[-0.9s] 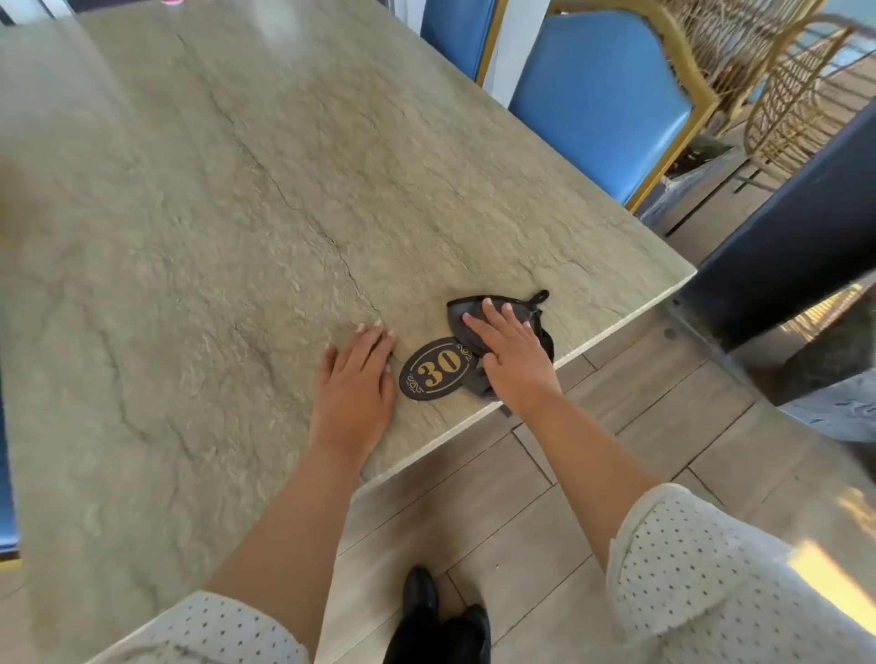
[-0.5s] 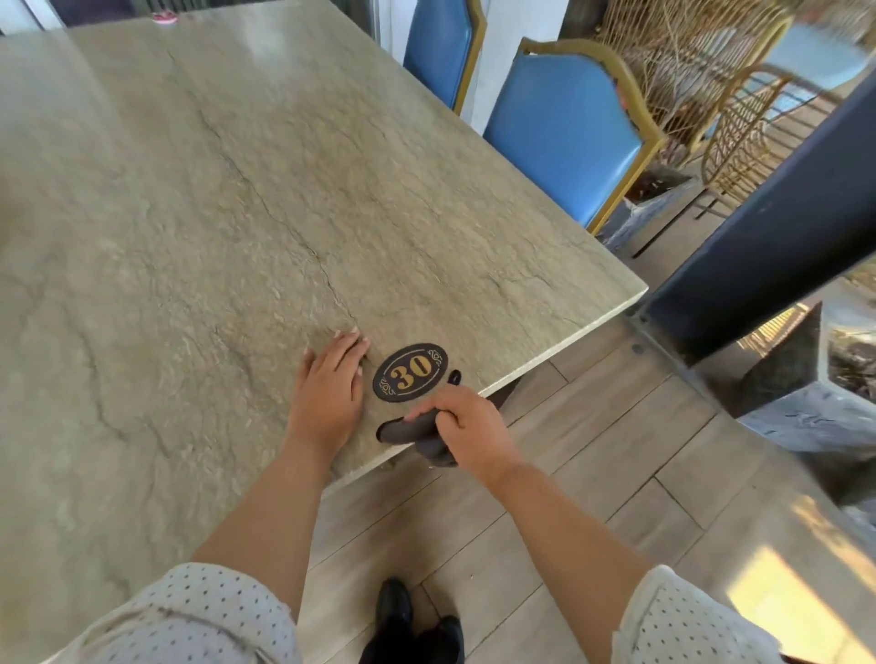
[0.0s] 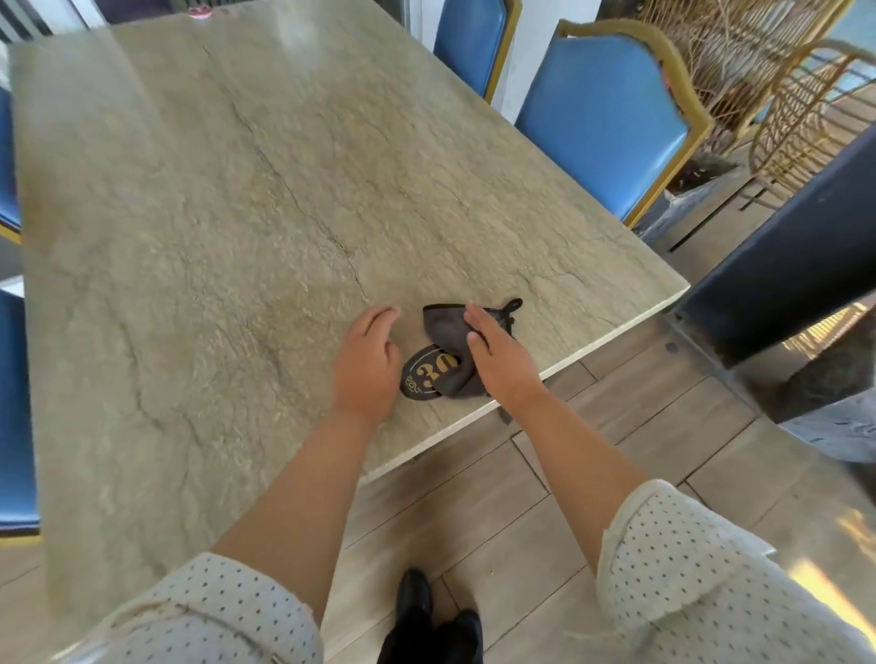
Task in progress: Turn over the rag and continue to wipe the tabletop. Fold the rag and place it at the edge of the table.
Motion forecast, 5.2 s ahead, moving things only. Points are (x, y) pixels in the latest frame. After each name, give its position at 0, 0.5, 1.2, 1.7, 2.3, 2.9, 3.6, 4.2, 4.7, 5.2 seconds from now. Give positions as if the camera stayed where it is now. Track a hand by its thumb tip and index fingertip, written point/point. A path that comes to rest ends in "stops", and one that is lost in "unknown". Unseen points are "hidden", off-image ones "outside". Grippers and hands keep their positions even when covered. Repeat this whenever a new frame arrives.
dark gray and purple rag: (463, 345) (430, 343) (426, 366) (496, 382) (369, 370) (368, 364) (376, 403) (396, 519) (336, 496) (181, 536)
left hand: (381, 339)/(391, 308) (468, 345)/(447, 311) (467, 371)/(437, 332) (499, 428)/(523, 378) (382, 389)/(396, 360) (398, 392)/(402, 357) (401, 441)/(396, 389) (405, 494)/(412, 491) (325, 430)/(376, 460) (153, 523)/(201, 514)
right hand: (473, 334)/(468, 304) (543, 363)/(530, 314) (537, 388)/(525, 344) (595, 423)/(581, 367) (508, 464)/(486, 413) (481, 415)/(477, 366) (484, 439)/(473, 371) (475, 511)/(442, 471) (372, 560)/(371, 469) (248, 519)/(261, 511)

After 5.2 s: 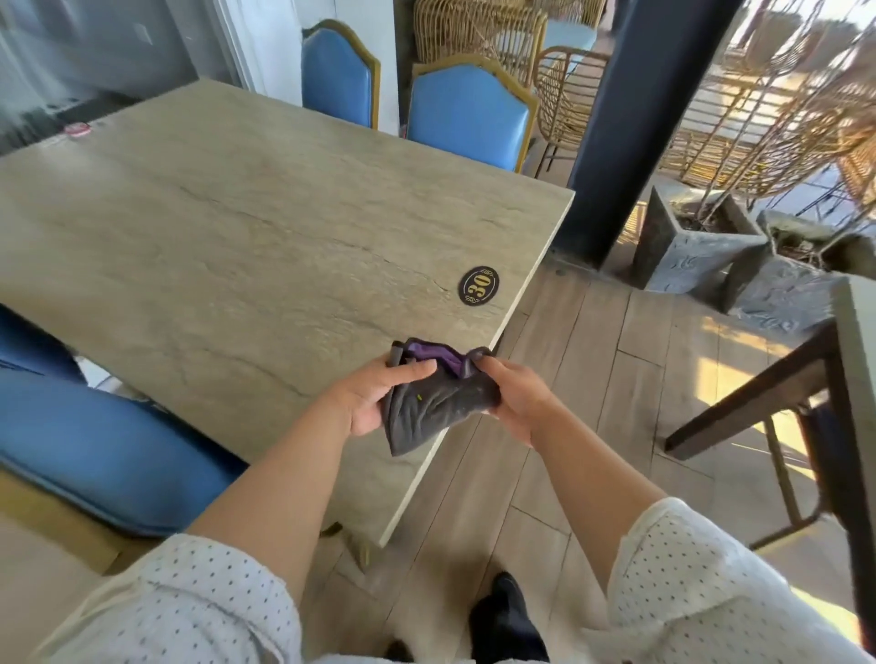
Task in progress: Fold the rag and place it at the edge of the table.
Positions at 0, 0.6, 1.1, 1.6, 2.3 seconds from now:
dark gray and purple rag: (435, 393) (394, 469) (355, 459) (354, 456) (347, 471)
left hand: (435, 367)/(446, 365) (365, 428)/(366, 429) (312, 422)/(315, 394) (327, 445)/(334, 416) (332, 445)/(336, 424)
right hand: (469, 361)/(463, 367) (446, 441)/(442, 452) (404, 474)/(394, 471) (366, 487)/(376, 441) (398, 485)/(394, 456)

